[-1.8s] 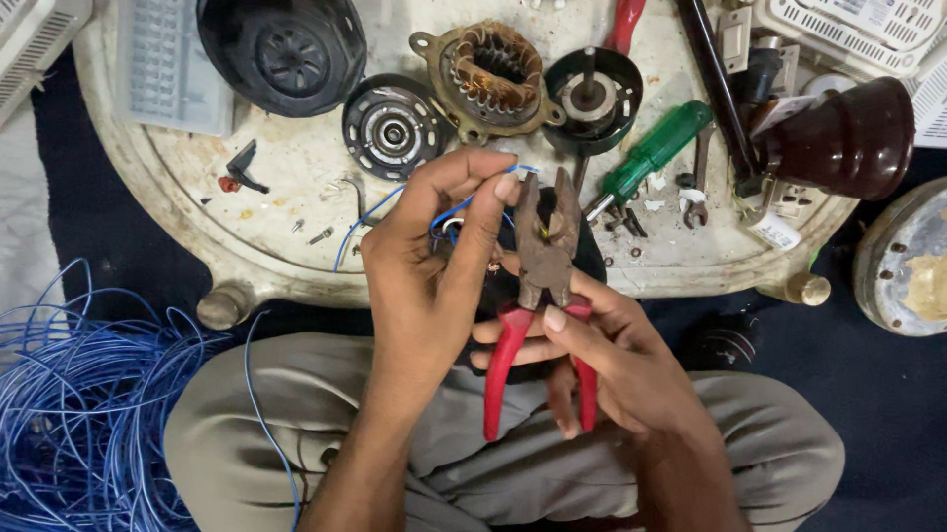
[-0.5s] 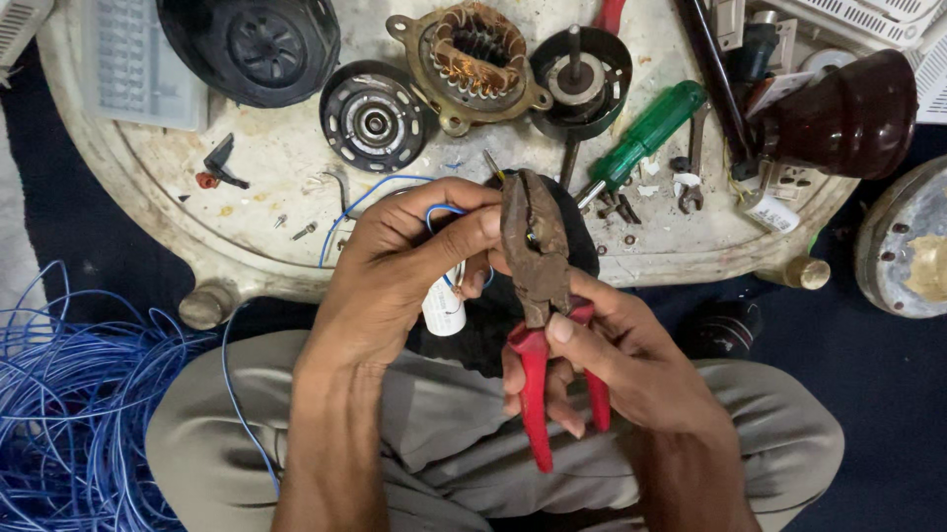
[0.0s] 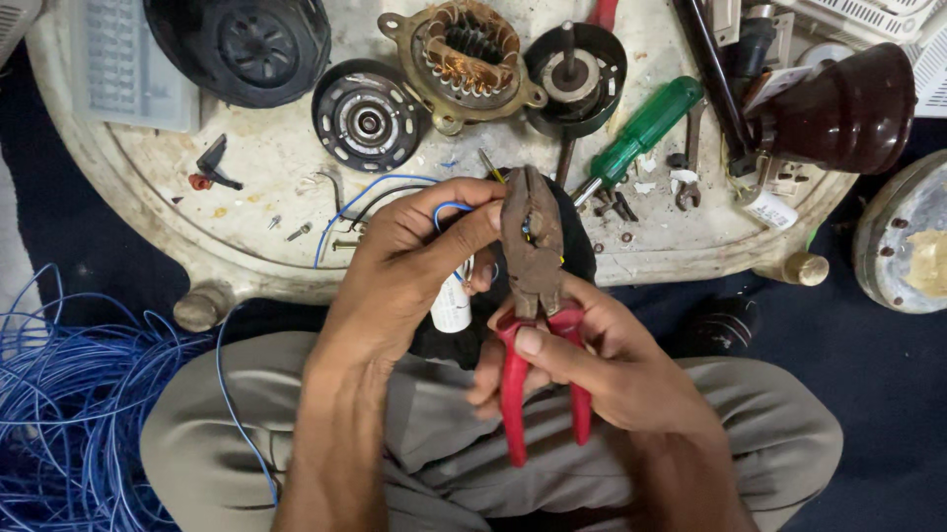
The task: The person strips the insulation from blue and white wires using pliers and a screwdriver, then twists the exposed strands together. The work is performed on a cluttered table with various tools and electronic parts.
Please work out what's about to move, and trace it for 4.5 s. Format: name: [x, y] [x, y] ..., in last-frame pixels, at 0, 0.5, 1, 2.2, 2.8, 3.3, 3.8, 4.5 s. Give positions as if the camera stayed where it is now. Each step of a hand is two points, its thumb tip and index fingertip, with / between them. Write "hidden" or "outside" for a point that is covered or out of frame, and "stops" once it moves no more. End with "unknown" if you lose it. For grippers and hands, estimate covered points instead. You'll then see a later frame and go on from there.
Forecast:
red-handled pliers: [539, 303] [537, 303] [531, 292] [549, 294] [557, 288] [571, 316] [591, 234] [587, 216]
white capacitor with blue wires: [450, 296] [453, 295] [457, 289] [463, 281] [466, 265] [478, 284] [442, 269] [454, 279]
left hand: [496, 214]/[517, 203] [495, 207]/[515, 203] [499, 206]/[518, 209] [504, 212]/[514, 203] [505, 209]/[510, 191] [524, 222]/[530, 204] [478, 178]/[479, 174] [465, 184]/[471, 191]
right hand: [524, 338]/[501, 322] [510, 323]/[492, 282] [528, 300]/[485, 293] [535, 293]/[494, 279] [536, 276]/[510, 290] [564, 288]/[522, 286] [562, 252]/[553, 222] [579, 213]/[588, 164]

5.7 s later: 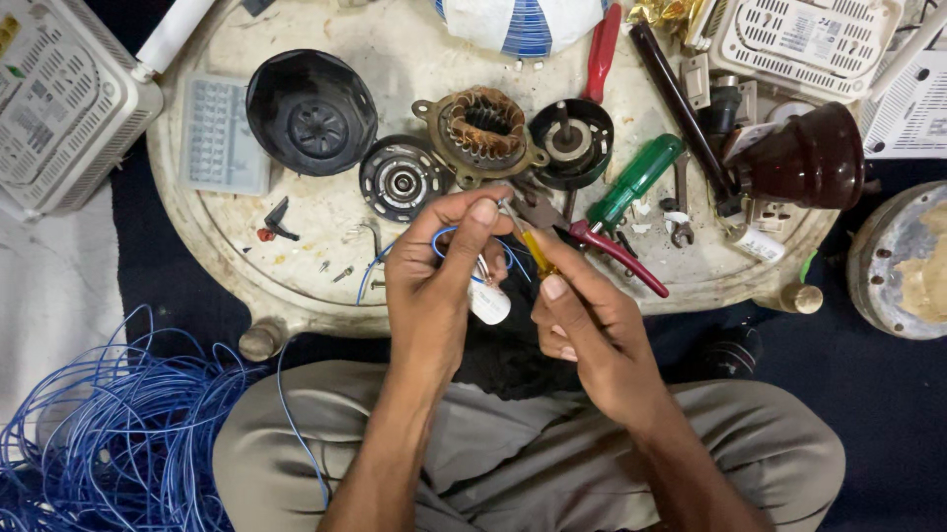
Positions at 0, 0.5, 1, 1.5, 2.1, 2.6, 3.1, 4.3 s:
white capacitor with blue wires: [485, 296] [486, 295] [484, 295] [485, 293] [503, 309] [492, 308] [486, 285] [488, 317]
small yellow screwdriver: [539, 257] [529, 257] [529, 258] [526, 261] [535, 265] [534, 271] [539, 227] [546, 285]
left hand: [483, 211]/[500, 194] [478, 208]/[498, 196] [499, 225]/[494, 205] [494, 233]/[493, 215] [494, 232]/[503, 208] [496, 238]/[494, 213] [513, 246]/[507, 229] [495, 243]/[500, 218]
right hand: [554, 289]/[529, 240] [546, 294]/[526, 240] [543, 295]/[521, 245] [533, 298]/[521, 245] [546, 305]/[537, 240] [554, 313]/[538, 244] [549, 276]/[552, 212] [581, 307]/[532, 268]

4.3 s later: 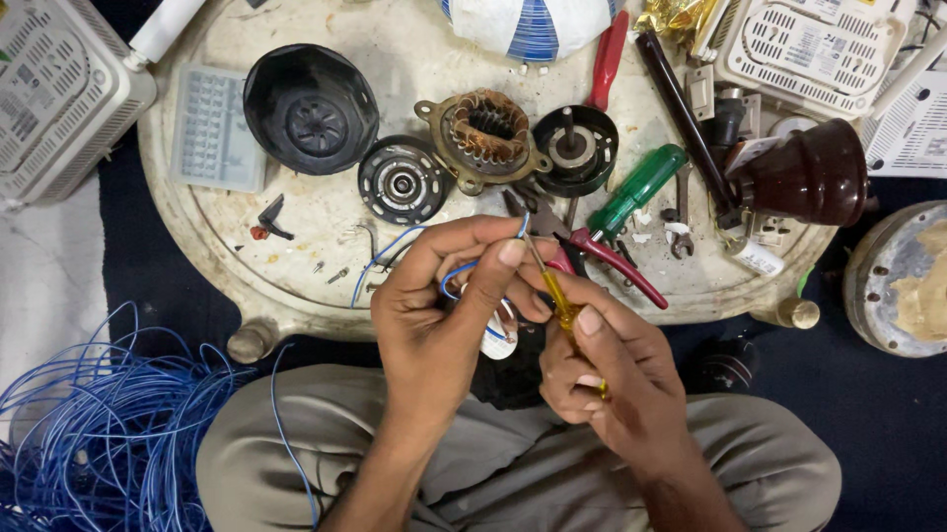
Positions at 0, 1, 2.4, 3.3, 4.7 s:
white capacitor with blue wires: [497, 331] [471, 305] [466, 303] [470, 313] [485, 341]
small yellow screwdriver: [562, 303] [563, 293] [559, 281] [545, 290] [553, 305]
right hand: [590, 320]/[539, 277] [597, 308]/[536, 280] [573, 318]/[547, 268] [552, 326]/[562, 273] [556, 319]/[562, 262]

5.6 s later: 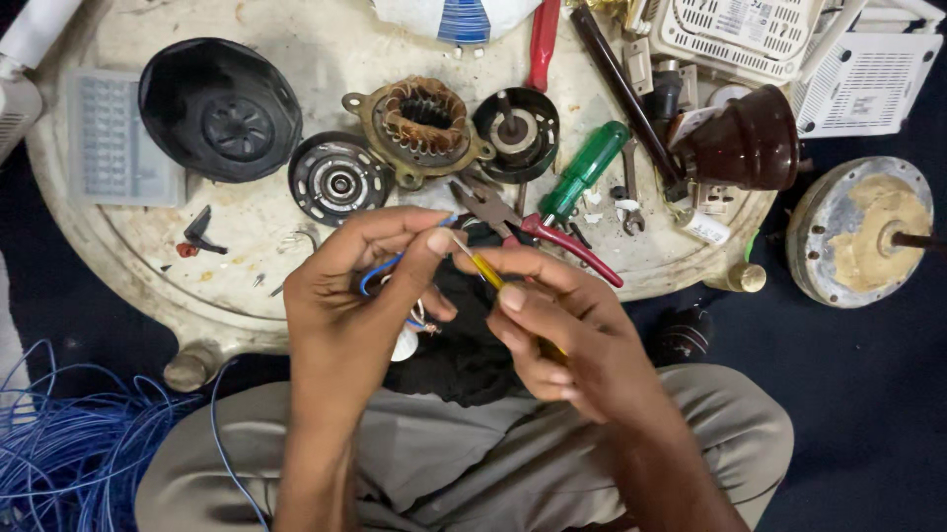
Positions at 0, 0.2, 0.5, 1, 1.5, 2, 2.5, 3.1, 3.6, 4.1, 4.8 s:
white capacitor with blue wires: [402, 328] [400, 326] [420, 314] [414, 301] [419, 282] [434, 302] [463, 324] [464, 332] [450, 321] [418, 330] [414, 334]
small yellow screwdriver: [500, 287] [505, 280] [496, 277] [492, 263] [506, 274] [521, 299] [507, 275] [511, 280] [518, 279] [512, 290] [492, 290]
left hand: [441, 240]/[441, 213] [444, 256]/[444, 223] [453, 253]/[449, 226] [453, 242]/[455, 203] [461, 239]/[455, 207] [476, 257]/[467, 236] [462, 243]/[465, 207] [464, 251]/[464, 221] [473, 254]/[466, 231] [456, 266]/[447, 242] [453, 257]/[422, 241]
right hand: [514, 295]/[475, 269] [521, 302]/[480, 266] [512, 295]/[478, 270] [499, 288]/[490, 262] [493, 283]/[496, 244] [508, 289]/[524, 256] [502, 294]/[507, 245] [506, 306]/[504, 250] [515, 302]/[511, 250] [523, 320]/[494, 279] [504, 323]/[485, 277]

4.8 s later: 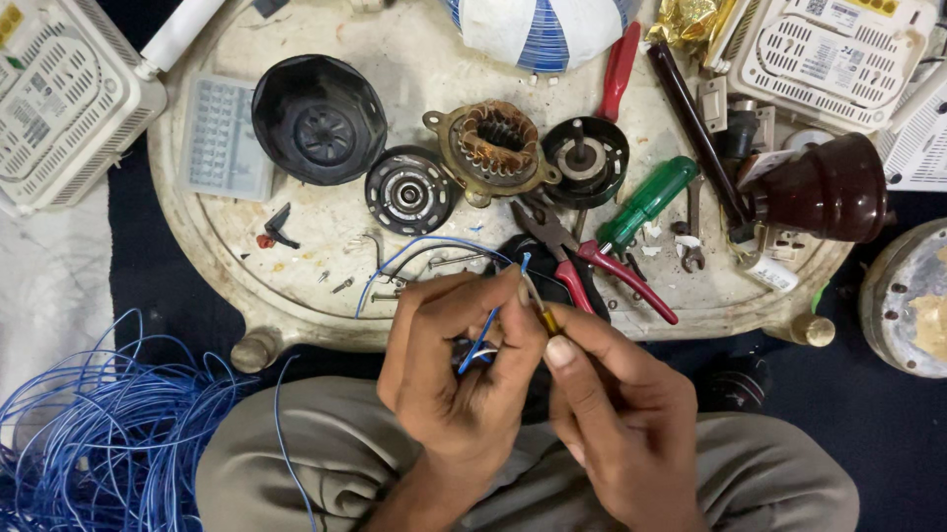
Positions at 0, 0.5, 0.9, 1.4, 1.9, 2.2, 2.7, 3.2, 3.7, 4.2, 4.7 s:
white capacitor with blue wires: [479, 355] [480, 360] [479, 363] [488, 352] [511, 333] [500, 331] [483, 328] [472, 319] [471, 326] [490, 314] [516, 297]
small yellow screwdriver: [550, 324] [550, 327] [550, 327] [570, 318] [589, 329] [729, 260] [598, 286] [573, 310] [568, 317] stops
left hand: [521, 288]/[498, 271] [526, 299]/[499, 278] [521, 297]/[497, 280] [532, 305]/[520, 282] [531, 290]/[532, 264] [555, 331]/[556, 287] [522, 288]/[535, 274] [519, 284]/[526, 266] [519, 287]/[527, 272] [527, 299]/[523, 271] [517, 309]/[507, 301]
right hand: [560, 356]/[544, 310] [559, 359]/[546, 318] [558, 358]/[544, 322] [578, 342]/[563, 316] [580, 331]/[591, 302] [681, 310]/[724, 276] [596, 308]/[578, 260] [579, 328]/[579, 272] [570, 333]/[571, 275] [577, 332]/[572, 280] [580, 332]/[575, 283]

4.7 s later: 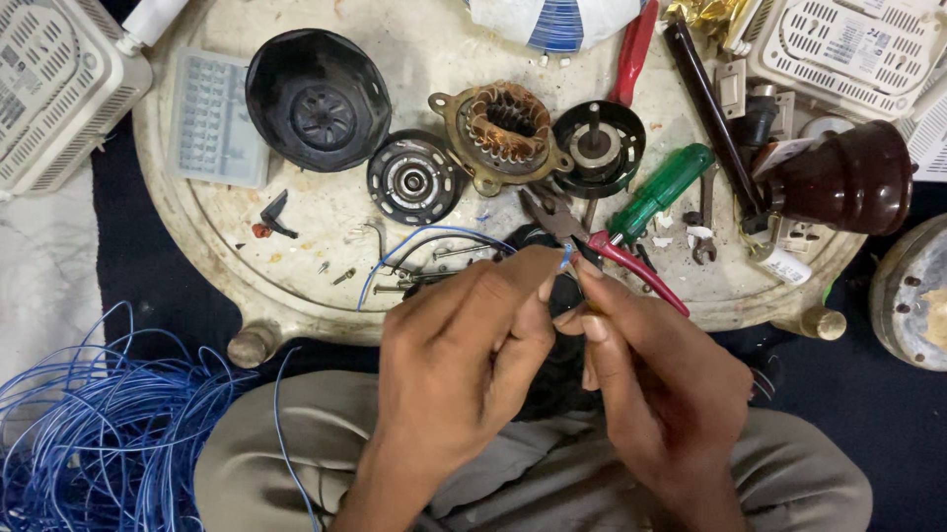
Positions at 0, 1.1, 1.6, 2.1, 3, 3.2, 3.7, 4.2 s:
white capacitor with blue wires: [533, 288] hidden hidden [521, 326] [552, 371] [537, 369] [540, 334] [550, 355]
small yellow screwdriver: [590, 310] [589, 302] [590, 293] [605, 268] [677, 291] [682, 307] [680, 285] [647, 303]
left hand: [533, 301]/[524, 293] [567, 306]/[551, 250] [549, 305]/[551, 248] [549, 267]/[573, 235] [565, 279]/[604, 274] [586, 295]/[594, 288] [602, 298]/[606, 265] [575, 288]/[583, 268]
right hand: [598, 324]/[594, 273] [584, 318]/[591, 259] [602, 313]/[588, 256] [613, 289]/[608, 234] [619, 292]/[631, 249] [624, 303]/[631, 275] [634, 291]/[631, 262] [581, 325]/[595, 287]

